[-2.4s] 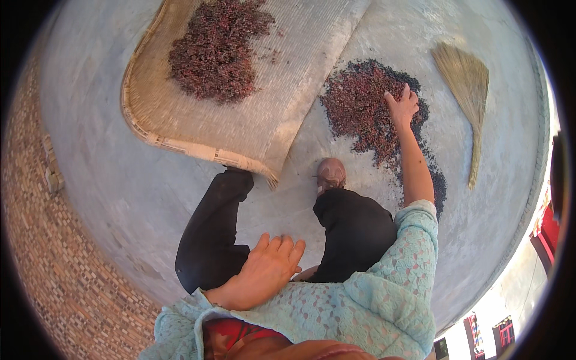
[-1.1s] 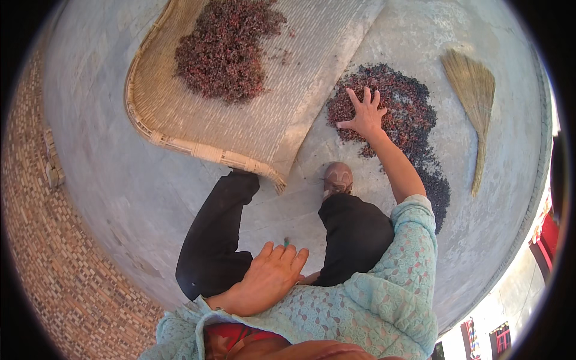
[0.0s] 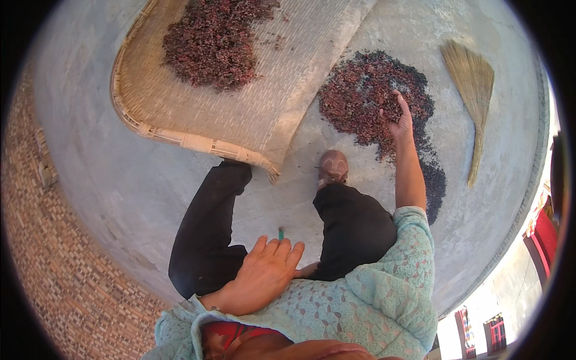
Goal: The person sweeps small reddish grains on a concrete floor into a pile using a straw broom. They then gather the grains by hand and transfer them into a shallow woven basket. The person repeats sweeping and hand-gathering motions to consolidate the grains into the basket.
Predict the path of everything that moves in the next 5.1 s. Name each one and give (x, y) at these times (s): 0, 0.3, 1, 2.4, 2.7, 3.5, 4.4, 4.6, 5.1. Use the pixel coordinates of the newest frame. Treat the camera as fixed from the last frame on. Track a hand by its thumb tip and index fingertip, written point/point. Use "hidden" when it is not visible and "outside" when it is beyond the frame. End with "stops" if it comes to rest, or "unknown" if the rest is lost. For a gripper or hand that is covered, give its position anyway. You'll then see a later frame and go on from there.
right hand: (399, 96)/(394, 92) (401, 93)/(396, 90) (332, 37)/(345, 22) (322, 120)/(328, 98) (328, 121)/(327, 104) (359, 114)/(372, 84) (357, 114)/(352, 99) (357, 132)/(366, 95) (321, 119)/(323, 94)

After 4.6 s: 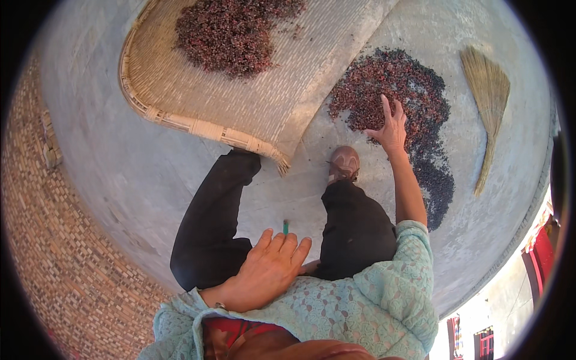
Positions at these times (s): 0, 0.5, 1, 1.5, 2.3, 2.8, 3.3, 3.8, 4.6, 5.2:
handful of reddish grains: hidden hidden hidden hidden hidden (388, 105) (395, 109) (393, 116) (372, 102) (392, 111)
right hand: (371, 130)/(383, 94) (336, 114)/(340, 89) (358, 96)/(358, 89) (354, 92)/(365, 77) (350, 110)/(351, 94) (397, 90)/(393, 89) (408, 100)/(396, 95) (401, 102)/(403, 96) (364, 98)/(367, 88) (403, 100)/(395, 97)

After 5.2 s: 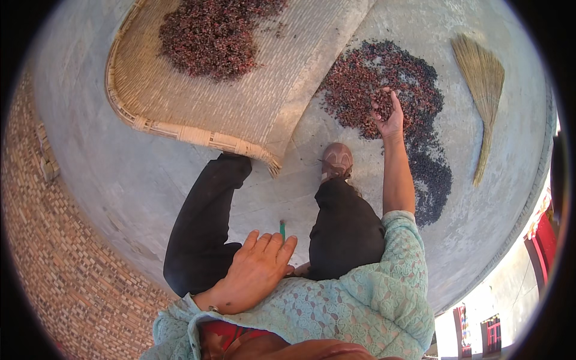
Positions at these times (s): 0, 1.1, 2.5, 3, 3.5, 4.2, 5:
handful of reddish grains: (383, 104) (362, 104) (368, 112) (377, 107) (379, 107) (422, 121) hidden
left hand: (289, 272)/(293, 241) (288, 270)/(292, 239) (288, 269)/(290, 238) (288, 268)/(289, 238) (287, 268)/(290, 238) (308, 215)/(307, 204) (318, 196)/(311, 186)
right hand: (394, 92)/(386, 90) (355, 110)/(358, 91) (355, 113)/(361, 102) (383, 94)/(379, 92) (393, 97)/(382, 90) (435, 112)/(428, 107) (313, 8)/(322, 14)

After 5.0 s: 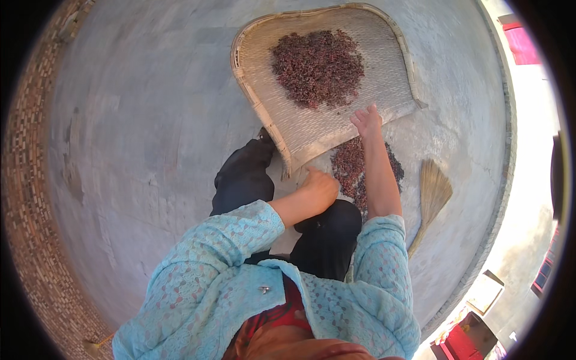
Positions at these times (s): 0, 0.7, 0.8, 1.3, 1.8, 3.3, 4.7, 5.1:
left hand: (331, 192)/(327, 186) (325, 182)/(327, 174) (324, 180)/(326, 173) unknown
right hand: (373, 103)/(369, 108) (368, 162)/(363, 157) (345, 163)/(347, 154) (314, 177)/(308, 162) (317, 173)/(312, 162) (313, 173)/(308, 160) stops

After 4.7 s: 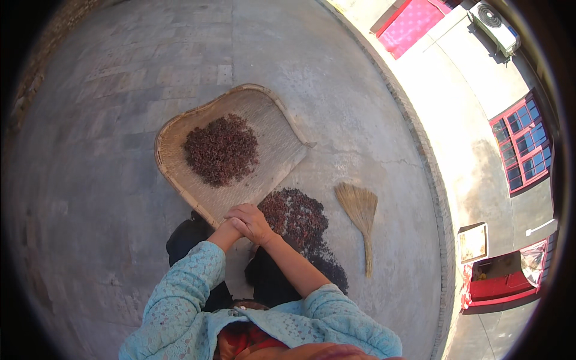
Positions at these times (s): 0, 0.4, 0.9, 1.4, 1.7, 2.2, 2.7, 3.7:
right hand: (232, 221)/(228, 216) (233, 222)/(228, 215) (270, 249)/(274, 236) (270, 245)/(273, 234) (267, 244)/(272, 233) (264, 243)/(269, 233) (265, 244)/(271, 233) (270, 244)/(274, 233)

